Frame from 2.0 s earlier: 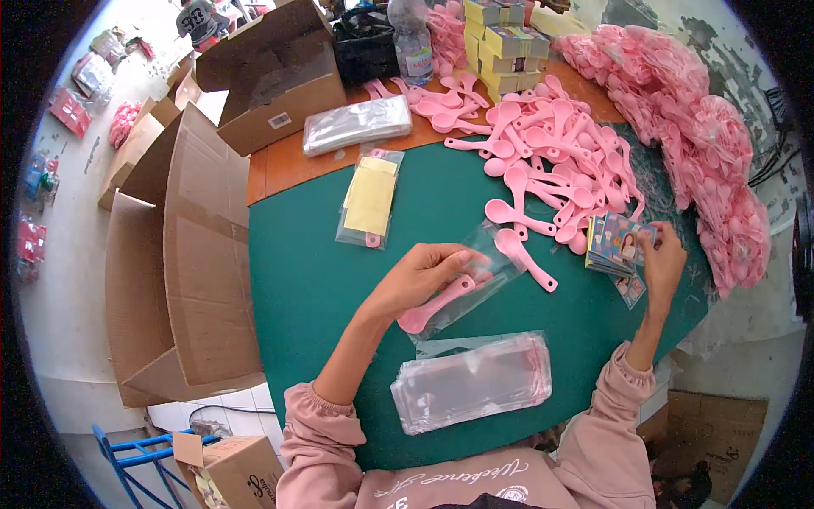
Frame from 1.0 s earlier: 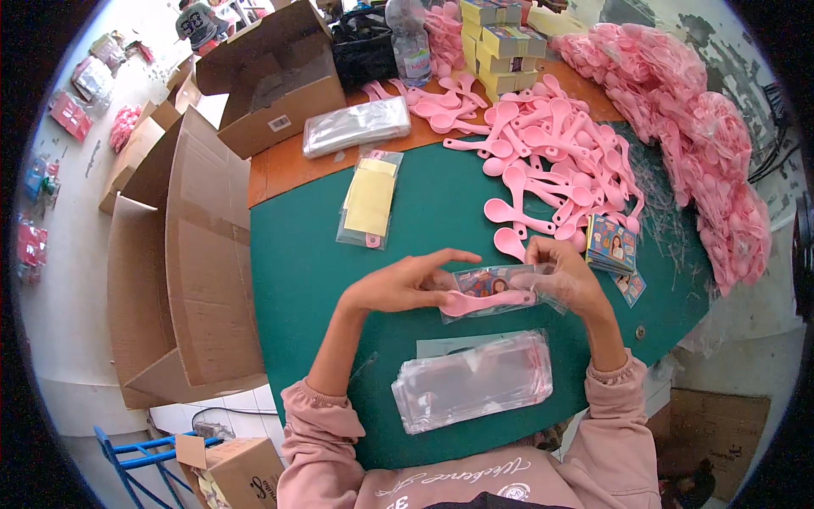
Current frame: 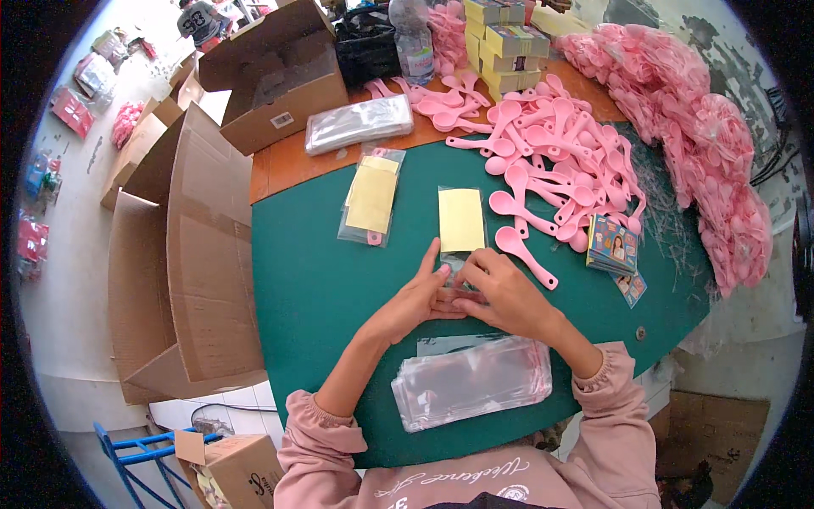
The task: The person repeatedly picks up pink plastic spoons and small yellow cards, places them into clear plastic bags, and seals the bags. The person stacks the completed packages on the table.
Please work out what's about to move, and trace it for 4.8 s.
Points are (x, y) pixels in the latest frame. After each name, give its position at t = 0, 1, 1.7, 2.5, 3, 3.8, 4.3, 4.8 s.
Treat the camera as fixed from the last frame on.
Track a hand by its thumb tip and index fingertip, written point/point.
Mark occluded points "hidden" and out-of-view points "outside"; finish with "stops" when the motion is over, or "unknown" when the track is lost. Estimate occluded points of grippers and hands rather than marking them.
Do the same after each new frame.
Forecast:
pink plastic spoon: hidden (479, 249) (481, 265) (435, 246) (405, 233) stops
clear plastic bag: (463, 235) (466, 239) (468, 243) (393, 209) stops
printed card with yellow back: (462, 220) (460, 224) (466, 237) (392, 203) stops
pink plastic spoon: (525, 256) (525, 256) (525, 256) (524, 251) (543, 253) (545, 290) (509, 281) (472, 278)
clear plastic bag: hidden hidden hidden hidden (476, 357) (463, 314) (475, 308) (466, 285)
left hand: (445, 266)/(432, 242) (448, 280)/(470, 279) (456, 284)/(449, 278) (433, 273)/(426, 246) (501, 344)/(499, 331) (474, 300)/(465, 290) (478, 290)/(479, 273) (477, 252)/(493, 259)
right hand: (463, 302)/(466, 286) (552, 261)/(555, 216) (489, 269)/(496, 265) (537, 278)/(539, 249) (561, 250)/(555, 233) (546, 278)/(540, 279) (525, 260)/(531, 237) (546, 288)/(508, 265)

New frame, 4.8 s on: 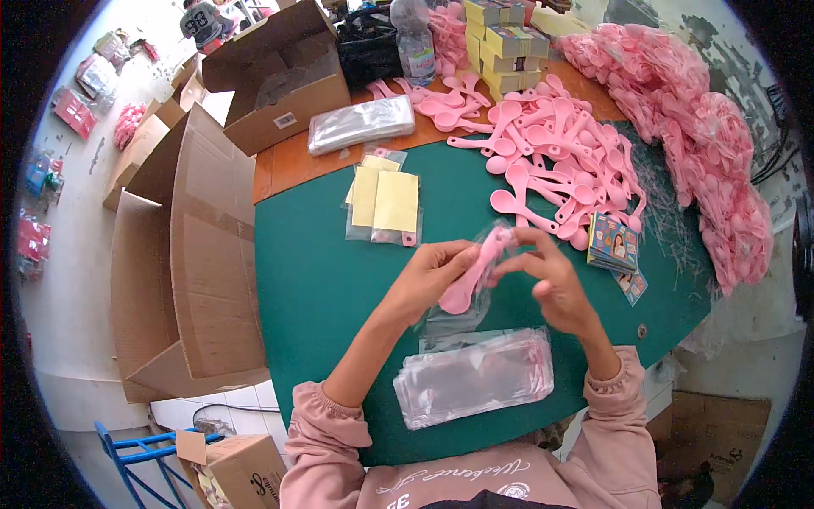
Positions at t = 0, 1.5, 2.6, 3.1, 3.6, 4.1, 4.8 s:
pink plastic spoon: (473, 274) (439, 299) (488, 303) (482, 229) (471, 237) (471, 240) (470, 244)
clear plastic bag: (468, 282) (459, 282) (500, 290) (494, 235) (471, 220) (472, 224) (471, 232)
printed card with yellow back: (614, 241) (543, 241) (495, 281) (486, 220) (470, 203) (471, 209) (468, 214)
left hand: (478, 249)/(494, 256) (468, 259)/(467, 275) (473, 297)/(487, 252) (454, 244)/(428, 198) (453, 267)/(444, 236) (462, 264)/(449, 229) (458, 276)/(467, 271)
right hand: (547, 284)/(510, 262) (574, 238)/(580, 229) (513, 292)/(518, 286) (518, 262)/(515, 228) (474, 279)/(474, 262) (471, 285)/(476, 274) (596, 229)/(596, 193)

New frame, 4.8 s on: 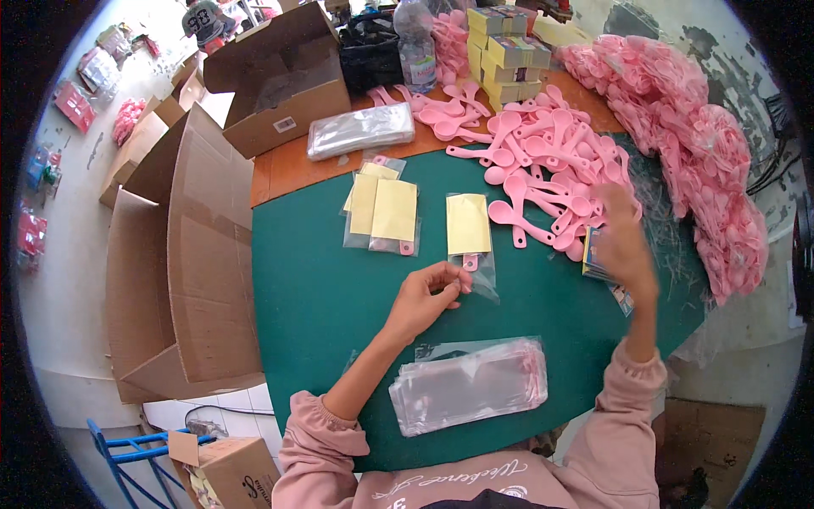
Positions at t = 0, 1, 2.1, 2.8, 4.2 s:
pink plastic spoon: (471, 256) (473, 264) (439, 265) hidden hidden
clear plastic bag: (471, 242) (472, 242) (439, 235) (366, 211) (366, 211)
printed card with yellow back: (468, 224) (469, 232) (438, 228) (369, 204) (369, 204)
pink plastic spoon: (520, 221) (520, 221) (520, 221) (535, 214) (514, 264)
clear plastic bag: hidden hidden hidden (478, 365) (464, 317)
left hand: (457, 285)/(466, 280) (452, 290)/(451, 277) (429, 272)/(432, 241) (508, 355)/(501, 333) (478, 290)/(480, 264)
right hand: (594, 240)/(595, 205) (496, 281)/(503, 273) (507, 253)/(505, 237) (561, 222)/(560, 210) (544, 241)/(548, 228)

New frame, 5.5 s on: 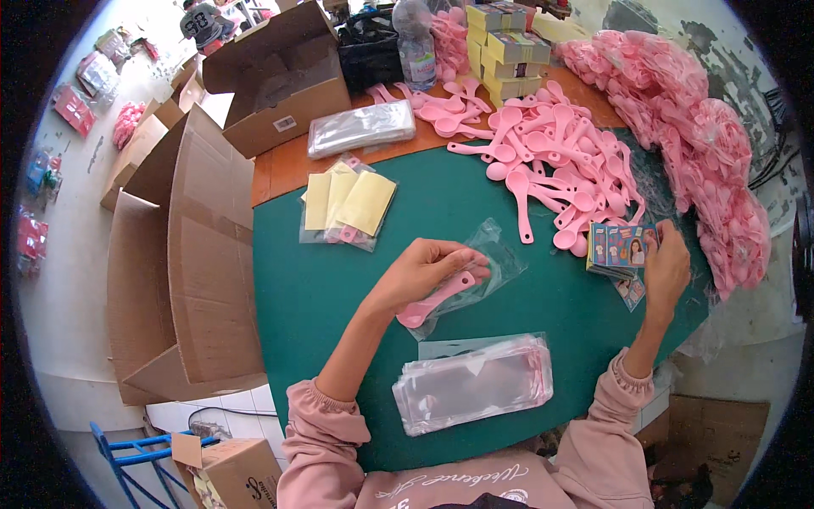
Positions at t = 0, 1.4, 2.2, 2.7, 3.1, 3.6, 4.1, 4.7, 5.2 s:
pink plastic spoon: (435, 300) (491, 299) (461, 228) (472, 229) (473, 238) (469, 252) (473, 244) (476, 259) (446, 258)
clear plastic bag: (460, 280) (503, 288) (449, 216) (456, 217) (455, 222) (457, 232) (459, 235) (456, 233) (434, 229)
printed card with yellow back: (625, 246) (499, 280) (452, 196) (455, 200) (452, 209) (455, 218) (454, 217) (455, 228) (433, 223)
left hand: (470, 250)/(482, 263) (470, 296)/(485, 254) (436, 252)/(431, 234) (441, 260)/(456, 275) (445, 264)/(459, 280) (446, 263)/(458, 277) (442, 265)/(458, 270) (449, 270)/(441, 265) (418, 256)/(411, 232)
right hand: (650, 234)/(658, 226) (520, 282)/(521, 271) (464, 279)/(462, 258) (454, 275)/(459, 263) (457, 286)/(459, 277) (596, 201)/(596, 196) (484, 263)/(485, 250) (484, 254)/(488, 252) (492, 247)/(497, 223)

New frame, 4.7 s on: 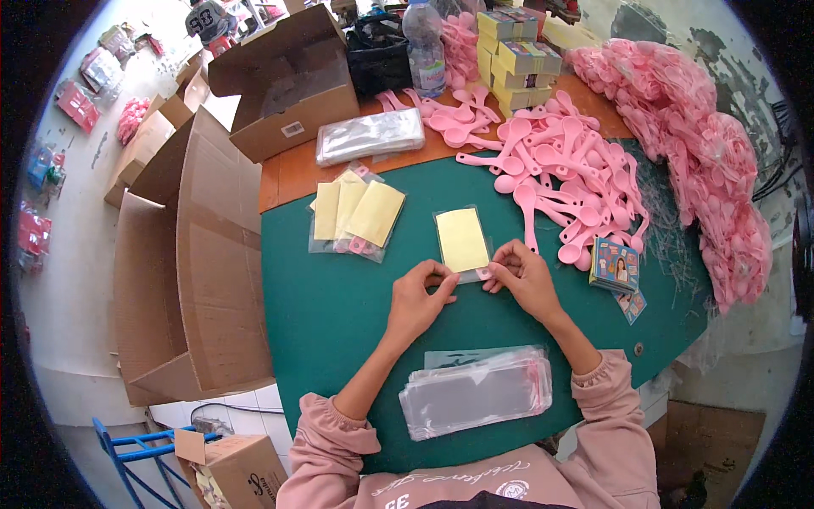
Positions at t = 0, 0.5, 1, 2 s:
pink plastic spoon: (482, 270) (453, 268) (398, 254) (398, 254)
clear plastic bag: (463, 244) (441, 240) (392, 224) (392, 224)
printed card with yellow back: (462, 239) (440, 234) (393, 217) (393, 217)
pink plastic spoon: (528, 214) (528, 214) (514, 220) (517, 261)
clear plastic bag: hidden hidden (481, 378) (465, 316)
left hand: (456, 281)/(448, 275) (425, 267)/(419, 243) (506, 370)/(502, 350) (477, 283)/(478, 285)
right hand: (489, 266)/(494, 263) (498, 259)/(503, 236) (527, 251)/(535, 232) (555, 236)/(551, 230)

